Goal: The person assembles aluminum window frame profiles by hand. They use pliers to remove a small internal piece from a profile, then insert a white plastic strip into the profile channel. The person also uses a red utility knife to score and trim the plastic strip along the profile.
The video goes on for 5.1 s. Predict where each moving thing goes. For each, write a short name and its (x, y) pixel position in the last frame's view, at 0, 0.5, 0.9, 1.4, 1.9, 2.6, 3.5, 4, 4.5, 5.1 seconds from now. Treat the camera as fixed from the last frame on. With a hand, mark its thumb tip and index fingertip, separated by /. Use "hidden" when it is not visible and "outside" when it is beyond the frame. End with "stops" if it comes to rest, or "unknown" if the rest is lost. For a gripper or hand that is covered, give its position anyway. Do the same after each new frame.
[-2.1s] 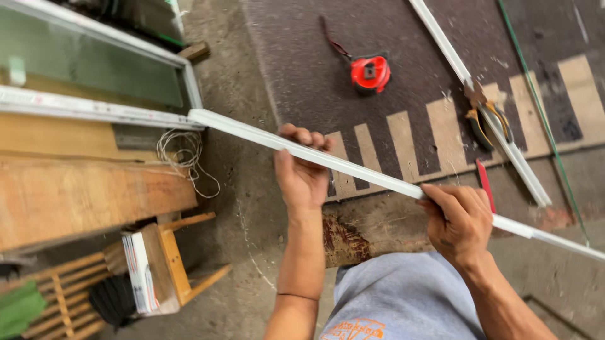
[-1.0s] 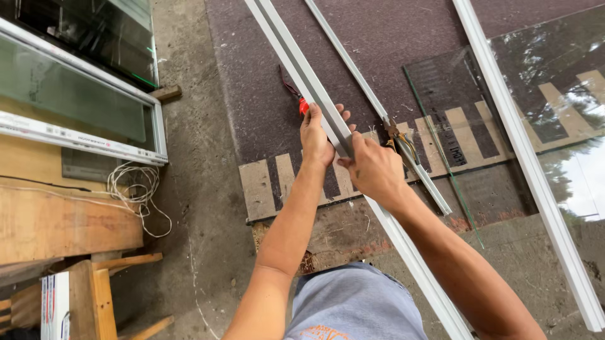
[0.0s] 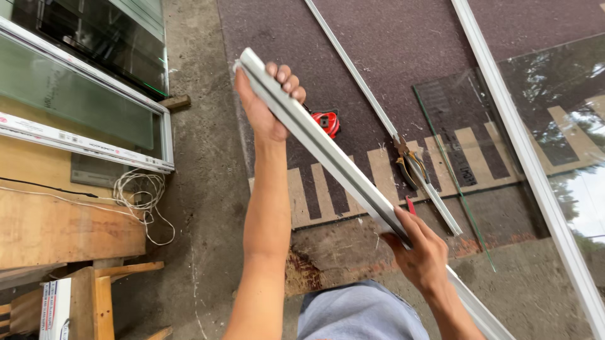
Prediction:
white aluminum frame profile: (364, 194) (341, 195) (304, 141) (259, 55) (245, 26) (261, 59) (264, 61) (262, 61) (275, 87) (288, 155)
thin white plastic strip: (416, 247) (409, 263) (435, 256) (369, 183) (333, 152) (327, 158) (332, 155) (328, 156) (368, 189) (433, 221)
left hand: (235, 71)/(271, 75) (229, 101)/(260, 100) (165, 43)/(187, 34) (240, 37)/(260, 47) (243, 21)/(256, 19) (257, 53)/(264, 54) (258, 58)/(270, 58) (257, 57)/(268, 58) (288, 92)/(282, 81) (337, 166)/(310, 147)
right hand: (385, 236)/(397, 208) (409, 273)/(423, 243) (506, 330)/(508, 287) (439, 310)/(426, 231) (350, 305)/(363, 205) (346, 280)/(363, 199) (351, 275)/(367, 196) (358, 278)/(369, 206) (493, 286)/(490, 261) (372, 208)/(380, 193)

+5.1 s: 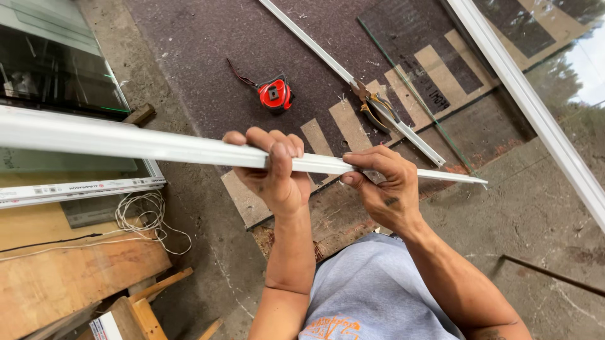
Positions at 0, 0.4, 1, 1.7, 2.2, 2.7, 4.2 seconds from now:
white aluminum frame profile: (227, 154) (251, 183) (253, 185) (239, 183) (173, 199) (166, 195) (141, 214)
thin white plastic strip: (402, 172) (415, 167) (410, 174) (404, 170) (370, 177) (362, 179) (328, 208)
left hand: (279, 150)/(244, 139) (288, 174)/(251, 167) (310, 200)/(291, 176) (308, 191)/(290, 173) (268, 191)/(289, 166) (302, 185)/(299, 163) (216, 205)/(227, 185)
right hand: (341, 176)/(344, 158) (345, 183)/(353, 169) (353, 180)/(359, 174) (349, 178)/(357, 165) (256, 203)/(244, 174) (259, 192)/(255, 180) (181, 223)/(164, 202)

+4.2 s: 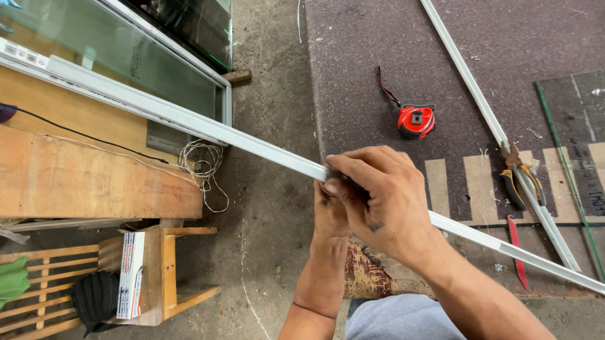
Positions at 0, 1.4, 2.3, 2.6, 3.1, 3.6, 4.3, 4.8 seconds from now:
white aluminum frame profile: (284, 158) (288, 175) (302, 172) (310, 173) (310, 177) (310, 174) (315, 184) (311, 188)
thin white plastic strip: (492, 243) (454, 238) (436, 235) (436, 231) (421, 229) (427, 229) (458, 227) (448, 217)
left hand: (342, 183)/(355, 170) (274, 175)/(265, 155) (275, 162)/(282, 163) (277, 163)/(288, 164) (283, 165)/(281, 143) (284, 166)/(280, 143) (287, 182)/(280, 165) (285, 183)/(278, 170)
right hand: (331, 185)/(330, 159) (327, 188)/(323, 181) (259, 160)/(253, 150) (272, 160)/(268, 160) (235, 154)/(240, 150) (239, 166)/(243, 143) (332, 205)/(336, 179) (319, 191)/(326, 189)

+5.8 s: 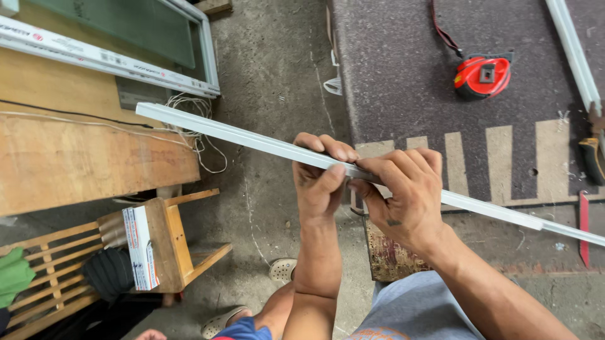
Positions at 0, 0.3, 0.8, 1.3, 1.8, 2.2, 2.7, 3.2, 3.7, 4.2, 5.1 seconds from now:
white aluminum frame profile: (340, 168) (358, 170) (407, 208) (405, 187) (425, 198) (411, 178) (391, 166) stops
thin white plastic strip: (525, 221) (542, 223) (563, 327) (482, 270) (517, 120) (503, 106) (504, 140) (513, 164) (508, 176) (518, 169) (505, 148)
red utility knife: (584, 228) (584, 228) (584, 228) (584, 228) (584, 228) (584, 228) (584, 228) (584, 228) outside (596, 199) (532, 142)
left hand: (340, 168)/(321, 146) (318, 152)/(309, 136) (345, 113)/(362, 123) (375, 127)/(401, 134) (395, 118)/(407, 112) (396, 94)/(386, 88) (492, 113)/(477, 94) (509, 113)/(493, 80) (499, 113)/(491, 82) (502, 110)/(494, 73) (489, 101)/(482, 68)
right hand: (352, 180)/(361, 164) (434, 200)/(442, 176) (447, 249)/(459, 218) (458, 244)/(466, 242) (532, 204)/(550, 190) (519, 209)/(532, 198) (520, 252)/(534, 234) (527, 255)/(534, 238) (574, 212)/(591, 202) (571, 217)/(581, 218) (508, 167)/(517, 159)

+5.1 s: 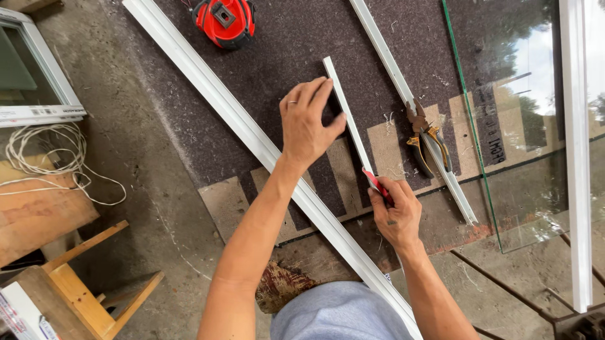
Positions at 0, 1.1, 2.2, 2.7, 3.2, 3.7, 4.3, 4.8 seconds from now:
thin white plastic strip: (367, 170) (365, 158) (365, 159) (367, 159) (369, 162) stops
red utility knife: (378, 185) (332, 50) (336, 53) (344, 69) (356, 98) (390, 118) (340, 52) (337, 50)
right hand: (373, 188)/(379, 179) (346, 65)/(340, 47) (349, 66)/(341, 50) (354, 83)/(348, 65) (364, 111)/(360, 92) (397, 129)/(394, 111) (348, 63)/(344, 44) (345, 63)/(340, 46)

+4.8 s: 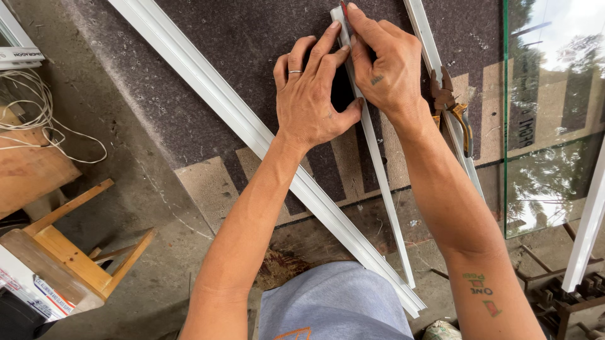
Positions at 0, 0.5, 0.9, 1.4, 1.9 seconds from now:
red utility knife: (346, 14) (352, 21) (357, 26) (363, 32) (354, 34)
left hand: (358, 104)/(347, 54) (356, 103)/(345, 55) (359, 106)/(346, 57) (357, 106)/(344, 49) (342, 27)/(334, 7)
right hand: (354, 30)/(350, 5) (352, 34)/(347, 7) (351, 45)/(346, 13) (371, 49)/(370, 25) (359, 53)/(360, 27)

